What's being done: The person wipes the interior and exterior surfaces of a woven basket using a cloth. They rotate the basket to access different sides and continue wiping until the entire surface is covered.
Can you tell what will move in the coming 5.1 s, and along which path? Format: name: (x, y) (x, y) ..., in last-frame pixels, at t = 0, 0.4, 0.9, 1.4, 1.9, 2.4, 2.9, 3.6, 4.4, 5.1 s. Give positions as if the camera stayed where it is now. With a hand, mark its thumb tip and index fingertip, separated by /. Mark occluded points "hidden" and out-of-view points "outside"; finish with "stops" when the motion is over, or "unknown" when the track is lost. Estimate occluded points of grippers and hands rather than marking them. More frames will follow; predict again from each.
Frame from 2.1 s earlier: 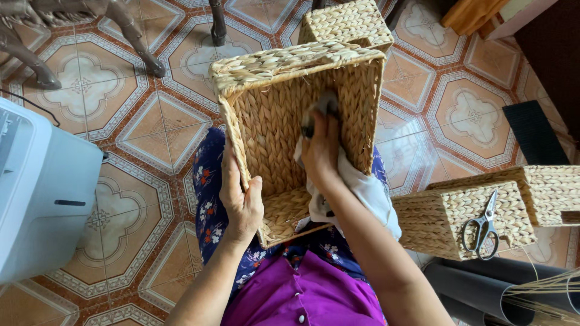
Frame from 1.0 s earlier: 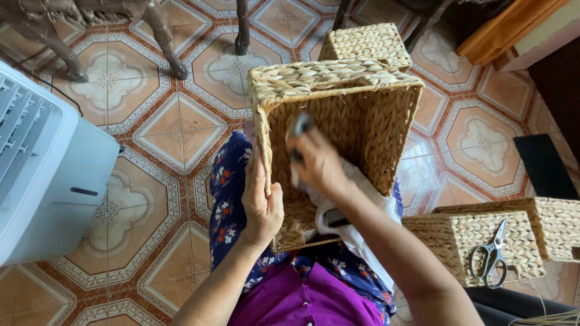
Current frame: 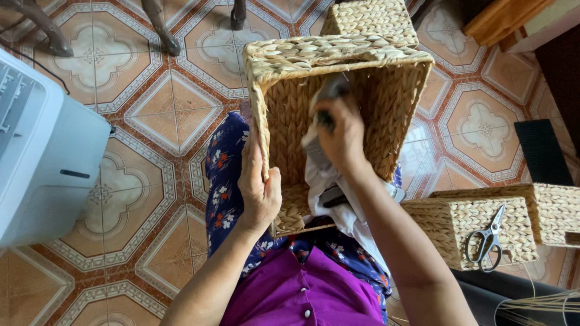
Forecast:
woven rectangular basket: (331, 127) (325, 126) (332, 127) (326, 131) (334, 124) (335, 122) (336, 126) (329, 131) (325, 116) (336, 119)
white and grey cloth: (331, 181) (363, 189) (342, 171) (362, 196) (336, 180) (358, 184) (365, 192) (367, 200) (350, 189) (350, 189)
black-handled scissors: (488, 238) (488, 238) (488, 238) (488, 238) (488, 238) (488, 238) (488, 238) (488, 238) (498, 232) (355, 161)
left hand: (268, 166)/(255, 130) (271, 163)/(258, 128) (274, 164)/(262, 127) (275, 163)/(264, 125) (276, 164)/(262, 128) (275, 159)/(262, 123) (275, 160)/(263, 123) (276, 161)/(264, 126) (275, 159)/(252, 124) (276, 158)/(263, 121)
right hand: (318, 117)/(317, 107) (311, 159)/(312, 143) (330, 99)/(352, 67) (313, 173)/(326, 156) (306, 112)/(294, 84) (299, 178)/(285, 166) (310, 187)/(311, 189) (308, 176)/(331, 149) (480, 244)/(500, 243) (361, 196)/(376, 160)

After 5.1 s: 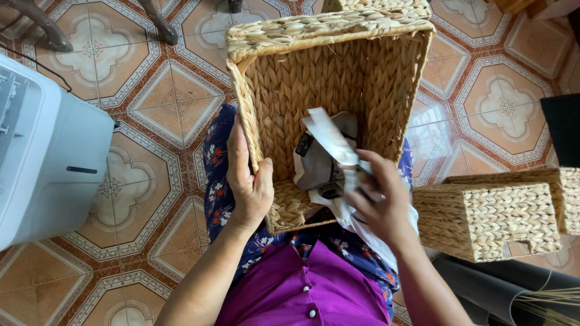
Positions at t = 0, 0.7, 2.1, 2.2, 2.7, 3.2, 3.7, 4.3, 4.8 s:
woven rectangular basket: (322, 113) (322, 118) (321, 112) (317, 111) (306, 121) (310, 120) (312, 120) (316, 121) (321, 115)
white and grey cloth: (337, 177) (337, 177) (337, 177) (337, 177) (337, 177) (337, 177) (337, 177) (364, 191) (335, 191)
black-handled scissors: (344, 158) (307, 119) (417, 179) (490, 179) (519, 240) (509, 236) (511, 250) stops
left hand: (260, 157)/(240, 119) (261, 159)/(240, 118) (262, 158)/(239, 118) (259, 159)/(234, 119) (253, 160)/(225, 117) (255, 159)/(229, 117) (257, 160)/(229, 119) (260, 160)/(235, 119) (258, 159)/(236, 119)
right hand: (356, 192)/(371, 154) (319, 143)/(327, 113) (402, 189)/(428, 168) (458, 194)/(484, 185) (516, 246)/(529, 245) (500, 239)/(518, 236) (405, 208)/(407, 196) (311, 173)/(318, 155) (279, 158)/(277, 137)

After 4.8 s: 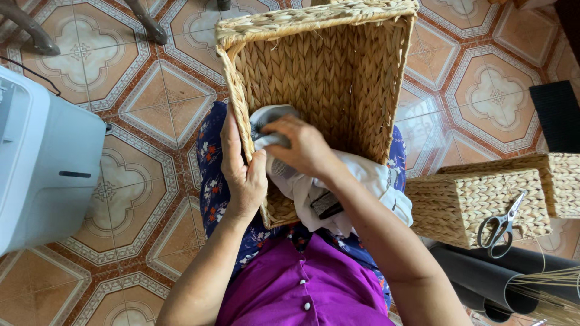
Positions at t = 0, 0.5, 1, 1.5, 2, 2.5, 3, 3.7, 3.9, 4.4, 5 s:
woven rectangular basket: (314, 104) (307, 112) (305, 117) (294, 136) (291, 147) (310, 116) (301, 138) (285, 125) (291, 130) (286, 126) (300, 79)
white and grey cloth: (331, 181) (351, 191) (338, 165) (363, 183) (348, 196) (482, 223) (460, 204) (441, 195) (428, 195) (414, 199) (402, 202)
left hand: (255, 150)/(231, 110) (255, 152)/(230, 113) (256, 151)/(234, 111) (254, 153)/(235, 113) (249, 152)/(223, 112) (321, 221)/(323, 196) (291, 165)/(293, 162) (208, 127)/(215, 126) (210, 132)/(216, 133) (191, 133)/(202, 144) (192, 112)/(200, 117)
right hand: (275, 150)/(272, 130) (290, 180)/(306, 178) (308, 103)/(314, 77) (317, 158)/(320, 144) (366, 178)/(356, 149) (558, 219)/(567, 189) (516, 196)/(509, 176) (491, 175)/(478, 154) (470, 169)/(460, 148) (444, 172)/(435, 155) (428, 171)/(422, 161)

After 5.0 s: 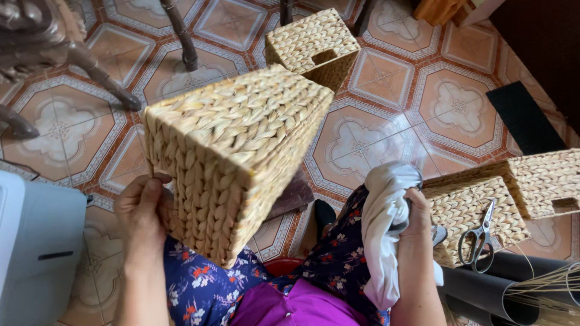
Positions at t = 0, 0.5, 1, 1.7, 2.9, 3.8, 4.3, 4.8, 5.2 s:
woven rectangular basket: (234, 154) (285, 47) (323, 20) (310, 28) (313, 32) stops
white and grey cloth: (388, 225) (383, 217) (379, 207) (376, 209) (380, 237) (377, 238) (372, 237) (371, 233) (362, 238)
black-handled scissors: (479, 238) (479, 238) (479, 238) (479, 238) (479, 238) (502, 222) (544, 188) stops
woven rectangular basket: (467, 220) (467, 220) (467, 220) (467, 220) (467, 220) (467, 220) (467, 220) (467, 220) (498, 194)
left hand: (155, 182)/(164, 184) (278, 87)/(267, 59) (291, 24)/(290, 24) (269, 29)/(268, 32) (356, 217)/(360, 182) (344, 228)/(354, 200) (341, 224)/(348, 198) (339, 222)/(349, 197) (337, 224)/(338, 209)
right hand: (405, 191)/(398, 182) (398, 192)/(392, 183) (392, 190)/(384, 180) (388, 191)/(379, 181) (391, 209)/(393, 196) (496, 237)/(509, 232) (543, 206)/(558, 198) (496, 249)/(503, 249) (468, 223)/(469, 216)

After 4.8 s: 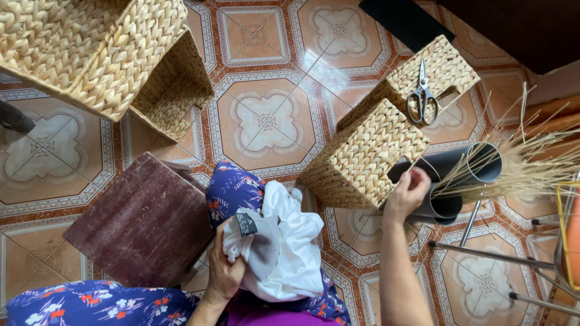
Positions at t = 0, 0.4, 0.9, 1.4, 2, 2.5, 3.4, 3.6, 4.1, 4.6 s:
white and grey cloth: (276, 243) (273, 250) (252, 295) outside outside outside (297, 227) (300, 231) (387, 251) outside
woven rectangular basket: (364, 156) (357, 150) (323, 148) (150, 249) (159, 258) outside (123, 312) (115, 317) outside outside
left hand: (239, 251)/(237, 219) (239, 253)/(236, 233) (206, 321)/(205, 287) outside outside outside outside outside outside outside/(30, 321)
right hand: (408, 174)/(414, 170) (379, 160)/(378, 151) (361, 157)/(354, 144) (224, 273)/(201, 246) outside/(59, 301) outside (288, 182)/(281, 165) (298, 191)/(293, 180) (337, 190)/(335, 169) outside/(139, 318)

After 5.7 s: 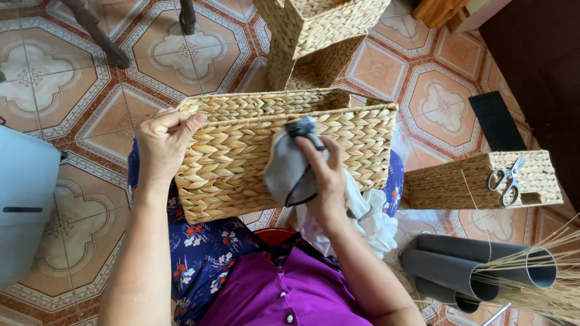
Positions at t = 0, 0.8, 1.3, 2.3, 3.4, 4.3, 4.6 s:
white and grey cloth: (322, 190) (305, 198) (299, 200) (310, 222) (287, 233) stops
woven rectangular basket: (283, 154) (279, 154) (273, 154) (277, 171) (282, 167) stops
left hand: (204, 117)/(195, 122) (202, 120)/(198, 134) (198, 118)/(193, 131) (200, 127)/(199, 141) (194, 128)/(192, 136) (188, 124)/(190, 133) (186, 123)/(192, 125)
right hand: (309, 176)/(306, 145) (271, 187)/(265, 152) (280, 189)/(273, 149) (291, 198)/(287, 167) (218, 225)/(191, 208) (225, 217)/(202, 194) (234, 206)/(209, 190)

